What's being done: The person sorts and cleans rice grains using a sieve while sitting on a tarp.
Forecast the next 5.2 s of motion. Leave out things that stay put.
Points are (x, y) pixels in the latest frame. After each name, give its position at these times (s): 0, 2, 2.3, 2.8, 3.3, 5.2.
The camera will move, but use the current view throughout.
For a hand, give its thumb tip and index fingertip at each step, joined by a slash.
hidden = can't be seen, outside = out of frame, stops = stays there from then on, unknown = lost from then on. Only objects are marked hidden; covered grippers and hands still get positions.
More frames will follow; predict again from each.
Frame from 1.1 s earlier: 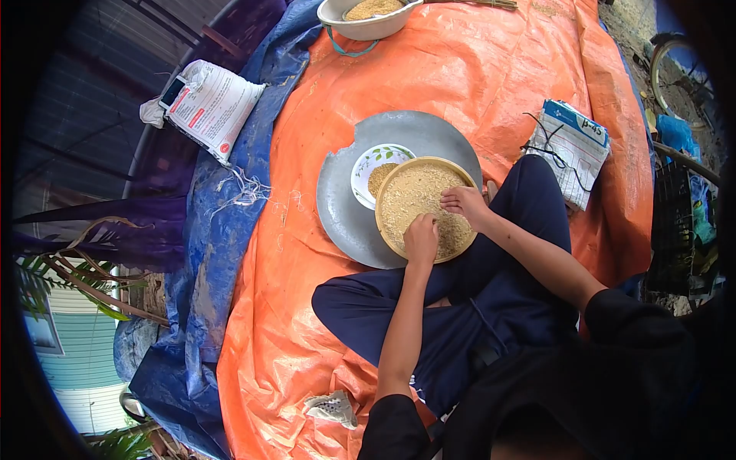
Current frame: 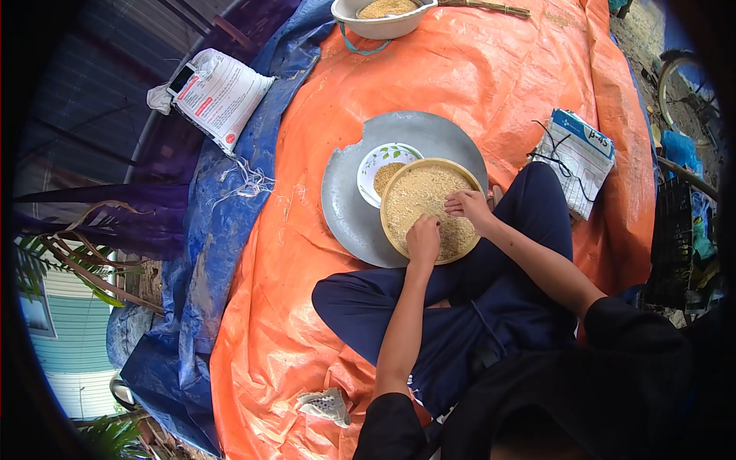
left hand: (438, 225)/(437, 224) (429, 224)/(425, 223) (429, 225)/(425, 223) (430, 225)/(425, 225) (431, 225)/(426, 225) (427, 226)/(424, 216)

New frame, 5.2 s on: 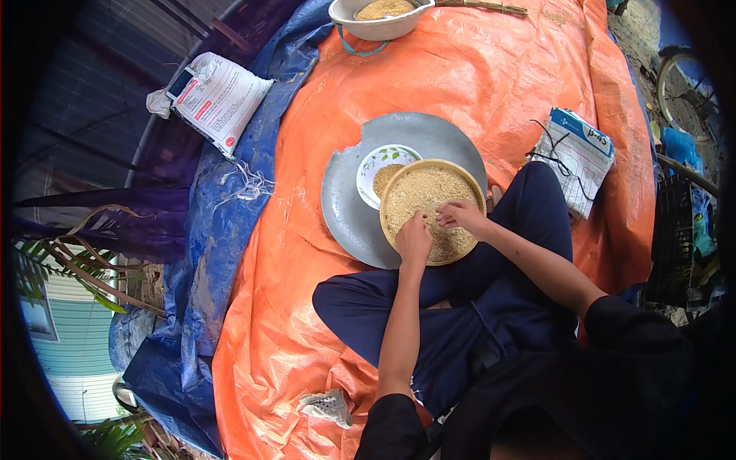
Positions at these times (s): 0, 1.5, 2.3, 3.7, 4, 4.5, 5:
left hand: (426, 227)/(424, 217) (441, 225)/(439, 217) (451, 229)/(437, 214) (434, 224)/(433, 222) (437, 226)/(433, 223) (447, 238)/(444, 229) (445, 234)/(443, 239)

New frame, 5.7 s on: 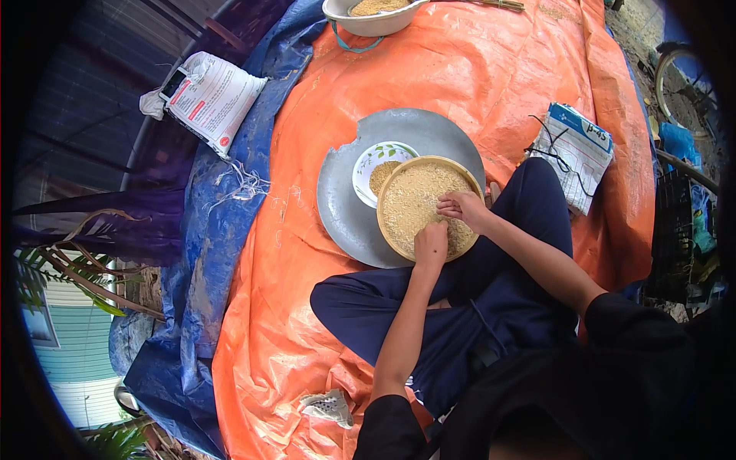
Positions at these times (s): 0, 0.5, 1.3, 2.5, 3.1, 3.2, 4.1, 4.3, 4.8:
left hand: (448, 231)/(442, 231) (445, 230)/(440, 231) (441, 225)/(436, 225) (405, 216)/(402, 215) (440, 224)/(439, 219) (442, 224)/(441, 219) (413, 214)/(411, 212) (409, 214)/(407, 212) (425, 216)/(424, 213)
right hand: (447, 193)/(439, 200) (447, 192)/(439, 200) (448, 192)/(439, 200) (447, 188)/(419, 208) (445, 191)/(419, 209) (446, 189)/(419, 209) (454, 180)/(420, 201) stops

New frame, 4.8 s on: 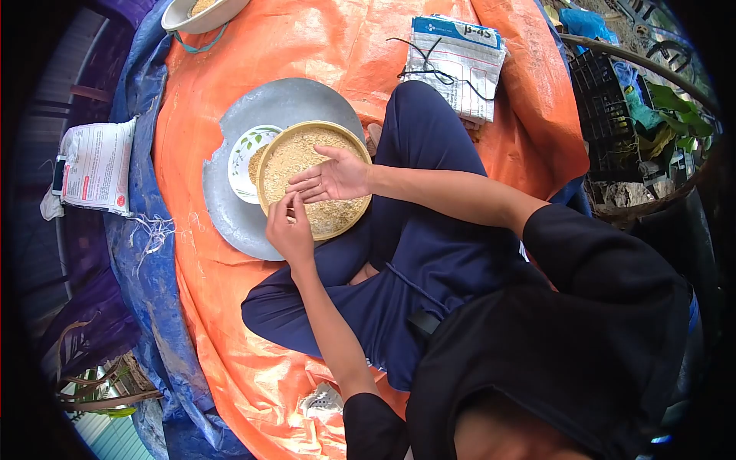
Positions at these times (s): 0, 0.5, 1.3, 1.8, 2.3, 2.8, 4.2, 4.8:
left hand: (297, 198)/(294, 195) (298, 194)/(295, 193) (299, 192)/(323, 182) (300, 197)/(308, 181) (298, 194)/(307, 175) (280, 203)/(291, 176) (349, 174)/(335, 156) (333, 195)/(318, 190)
right hand: (314, 145)/(290, 183) (315, 142)/(291, 181) (304, 194)/(322, 205) (310, 233)/(314, 222) (313, 226)/(305, 220) (308, 212)/(303, 203) (322, 171)/(292, 191) (326, 127)/(295, 146)

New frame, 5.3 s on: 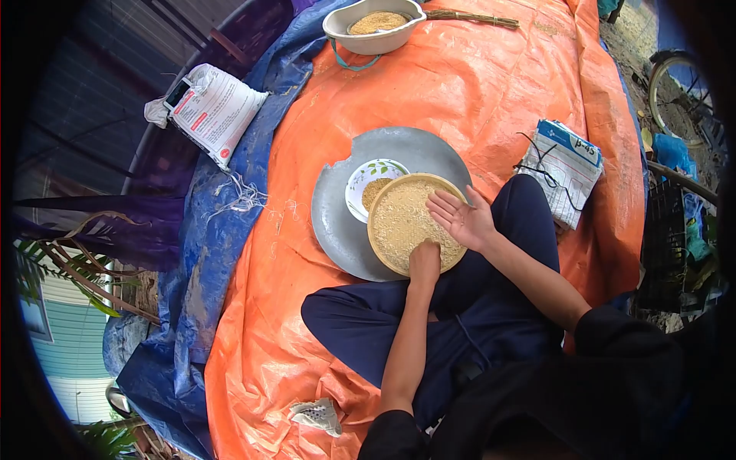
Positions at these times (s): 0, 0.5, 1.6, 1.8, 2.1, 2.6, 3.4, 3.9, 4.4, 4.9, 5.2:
left hand: (437, 251)/(436, 252) (426, 261)/(423, 261) (429, 236)/(427, 226) (409, 236)/(403, 229) (432, 259)/(423, 249) (430, 237)/(427, 233) (435, 246)/(431, 245) (423, 239)/(419, 240) (402, 242)/(395, 240) (407, 249)/(402, 241) (411, 240)/(414, 236)
right hand: (468, 186)/(435, 193) (462, 197)/(432, 208) (443, 216)/(422, 233) (441, 216)/(418, 227) (449, 206)/(420, 217) (450, 205)/(420, 217) (439, 215)/(416, 227) (445, 208)/(415, 221) (457, 199)/(423, 210) (454, 198)/(423, 210) (444, 205)/(412, 230)

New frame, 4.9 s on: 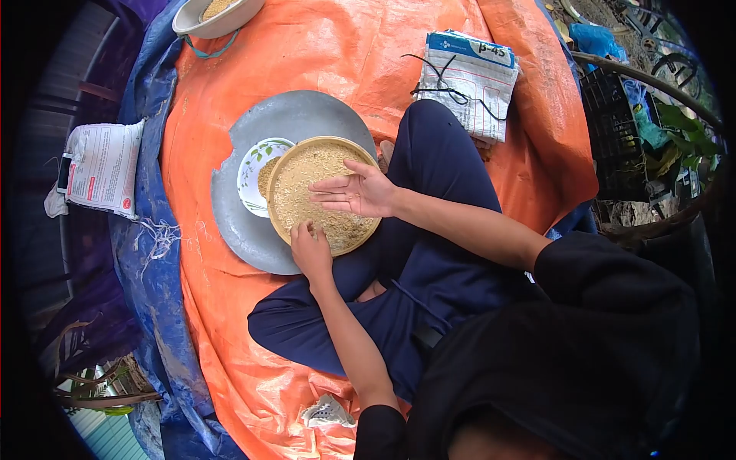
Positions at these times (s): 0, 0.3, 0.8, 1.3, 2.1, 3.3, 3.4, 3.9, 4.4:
left hand: (319, 229)/(311, 223) (318, 220)/(320, 213) (307, 213)/(327, 196) (344, 211)/(350, 190) (361, 225)/(346, 212) (345, 217)/(339, 216) (344, 217)/(339, 216) (348, 226)/(327, 225) (342, 226)/(343, 230)
right hand: (345, 158)/(314, 186) (334, 172)/(311, 213) (332, 181)/(311, 223) (338, 186)/(319, 208) (343, 165)/(318, 183) unknown

